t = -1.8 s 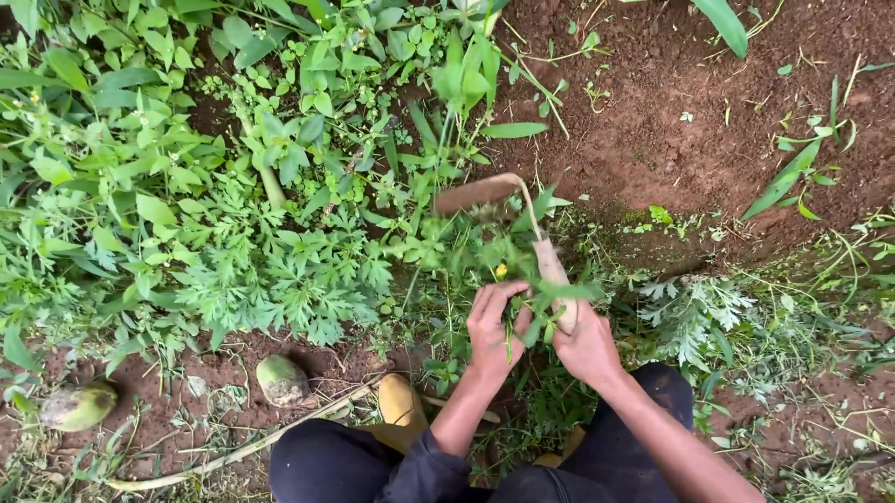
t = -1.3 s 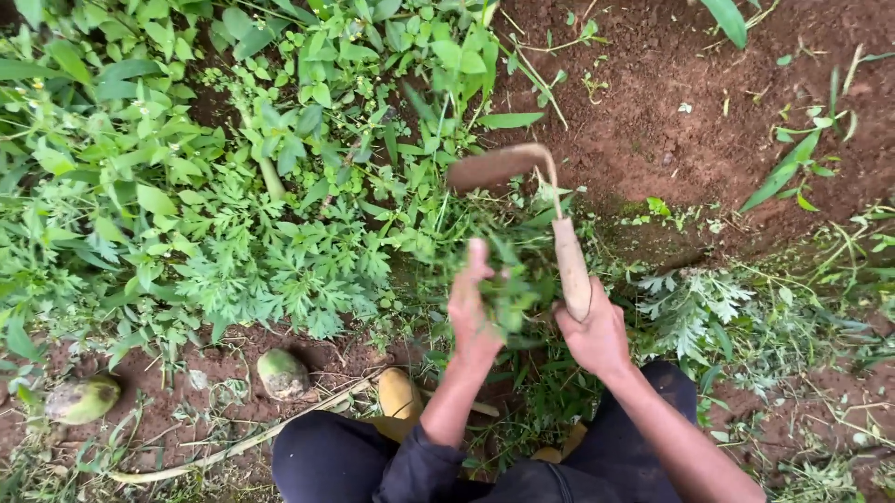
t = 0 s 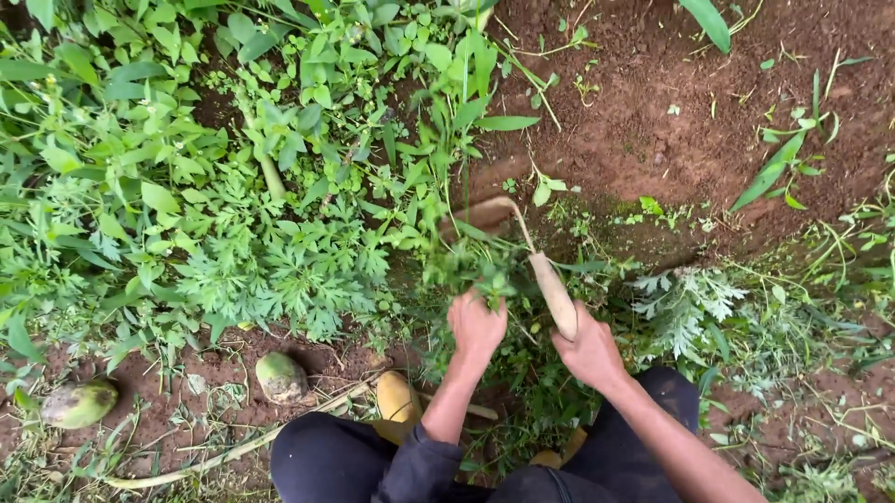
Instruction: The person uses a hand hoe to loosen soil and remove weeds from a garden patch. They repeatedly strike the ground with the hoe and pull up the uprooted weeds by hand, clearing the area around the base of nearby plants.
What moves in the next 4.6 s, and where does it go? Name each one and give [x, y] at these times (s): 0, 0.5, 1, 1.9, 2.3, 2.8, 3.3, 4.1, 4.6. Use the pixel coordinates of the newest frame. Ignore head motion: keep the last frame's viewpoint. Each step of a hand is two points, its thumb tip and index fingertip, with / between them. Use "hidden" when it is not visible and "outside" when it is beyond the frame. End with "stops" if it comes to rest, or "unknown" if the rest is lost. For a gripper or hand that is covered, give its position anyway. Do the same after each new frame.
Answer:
hand hoe with wooden handle: [536, 253] [585, 242] [579, 250] [659, 271] [710, 259] [752, 254] [697, 300] [647, 217] [605, 165]
bunch of pulled green weeds: [482, 272] [524, 280] [530, 283] [564, 296] [576, 298] [578, 302] [580, 301] [534, 273] [481, 233]
left hand: [499, 297]/[496, 307] [516, 318]/[510, 300] [523, 316]/[516, 296] [538, 331]/[541, 308] [550, 335]/[555, 310] [551, 334]/[558, 306] [551, 330]/[557, 307] [513, 296]/[514, 267] [447, 266]/[466, 224]
right hand: [550, 331]/[560, 316] [573, 316]/[584, 309] [571, 326]/[580, 318] [630, 339]/[637, 338] [648, 329]/[649, 333] [670, 321]/[678, 320] [647, 359]/[650, 359] [599, 296]/[605, 296] [556, 249]/[563, 246]

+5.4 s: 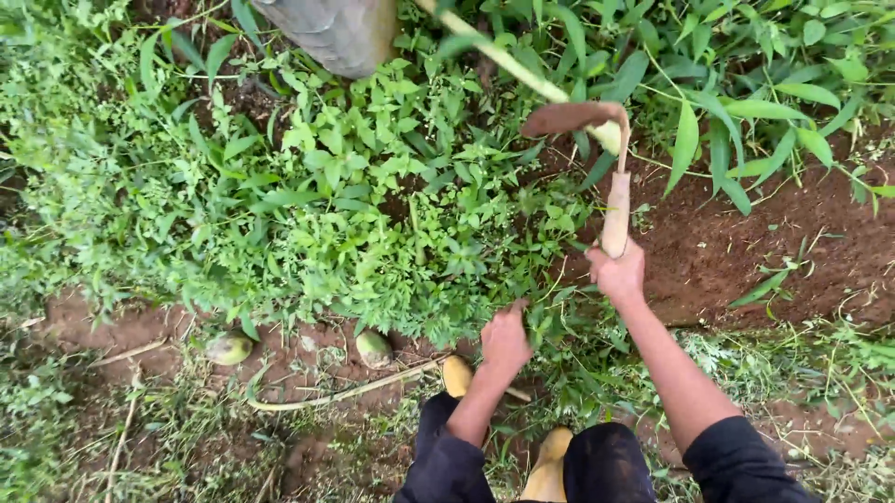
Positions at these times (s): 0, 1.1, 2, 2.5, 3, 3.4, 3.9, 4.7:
hand hoe with wooden handle: [621, 175] [640, 105] [654, 79] [579, 147] [547, 184] [607, 43] [584, 81] [557, 109]
bunch of pulled green weeds: [543, 314] [551, 302] [559, 306] [554, 303] [545, 303] [517, 297] [489, 293] [466, 295]
left hand: [518, 339]/[528, 307] [531, 336]/[528, 296] [546, 347]/[542, 304] [561, 339]/[537, 299] [539, 325]/[522, 297] [508, 311]/[504, 295] [476, 302]/[475, 283] [453, 314]/[453, 293]
right hand: [590, 251]/[594, 247] [609, 188]/[618, 184] [599, 164]/[603, 158] [589, 229]/[598, 215] [566, 252]/[578, 237] [547, 136]/[568, 127] [536, 166]/[557, 159] [509, 195]/[533, 184]

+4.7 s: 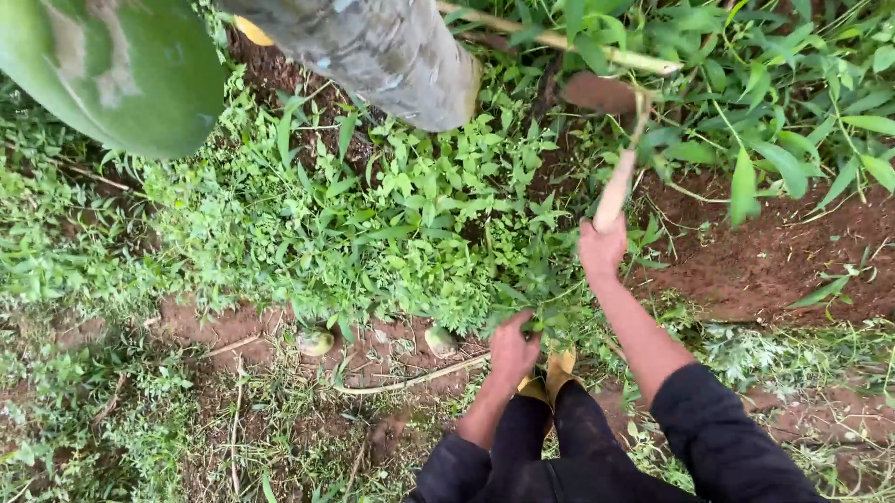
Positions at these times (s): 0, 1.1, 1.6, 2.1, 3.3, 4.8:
hand hoe with wooden handle: [628, 152] [667, 196] [678, 205] [654, 216] [605, 215] [589, 119]
long pale plant stalk: [559, 42] [559, 42] [528, 96] [568, 195] [545, 283] [545, 283]
left hand: [540, 335]/[537, 316] [595, 98]/[575, 92] [572, 154]/[570, 161] [553, 242]/[545, 238] [499, 320]/[511, 296] [533, 239]/[531, 233]
right hand: [584, 229]/[605, 217] [624, 258]/[634, 251] [629, 262]/[641, 259] [614, 266]/[625, 268] [603, 279]/[616, 269] [571, 202]/[592, 190]

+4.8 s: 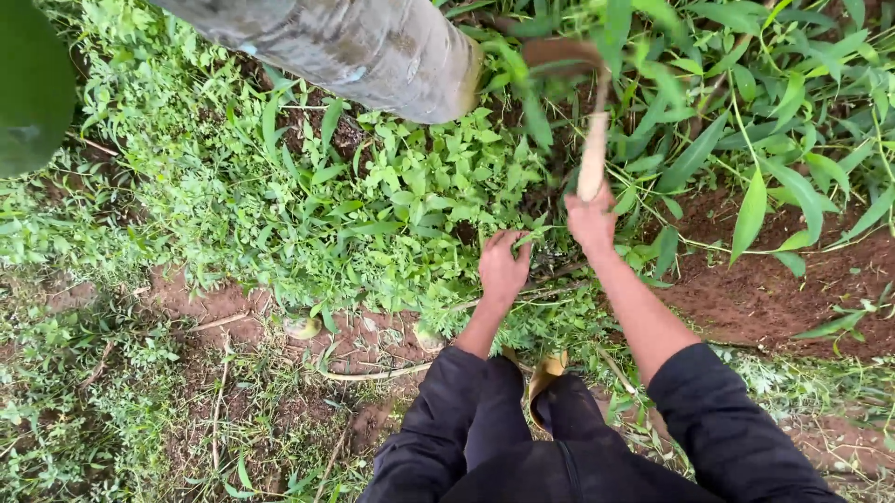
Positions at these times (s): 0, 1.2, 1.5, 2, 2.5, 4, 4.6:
hand hoe with wooden handle: [598, 116] [581, 223] [684, 138] [616, 192] [614, 235] [673, 250] [620, 182]
left hand: [526, 243]/[525, 236] [530, 249]/[539, 231] [522, 255]/[532, 241] [522, 257]/[532, 241] [523, 259]/[529, 240] [498, 274]/[502, 253] [491, 278]/[491, 256]
right hand: [571, 206]/[595, 194] [592, 286]/[600, 277] [618, 223]/[630, 211] [612, 270]/[619, 260] [599, 301]/[602, 295] [592, 293]/[610, 286] [566, 258]/[575, 251]

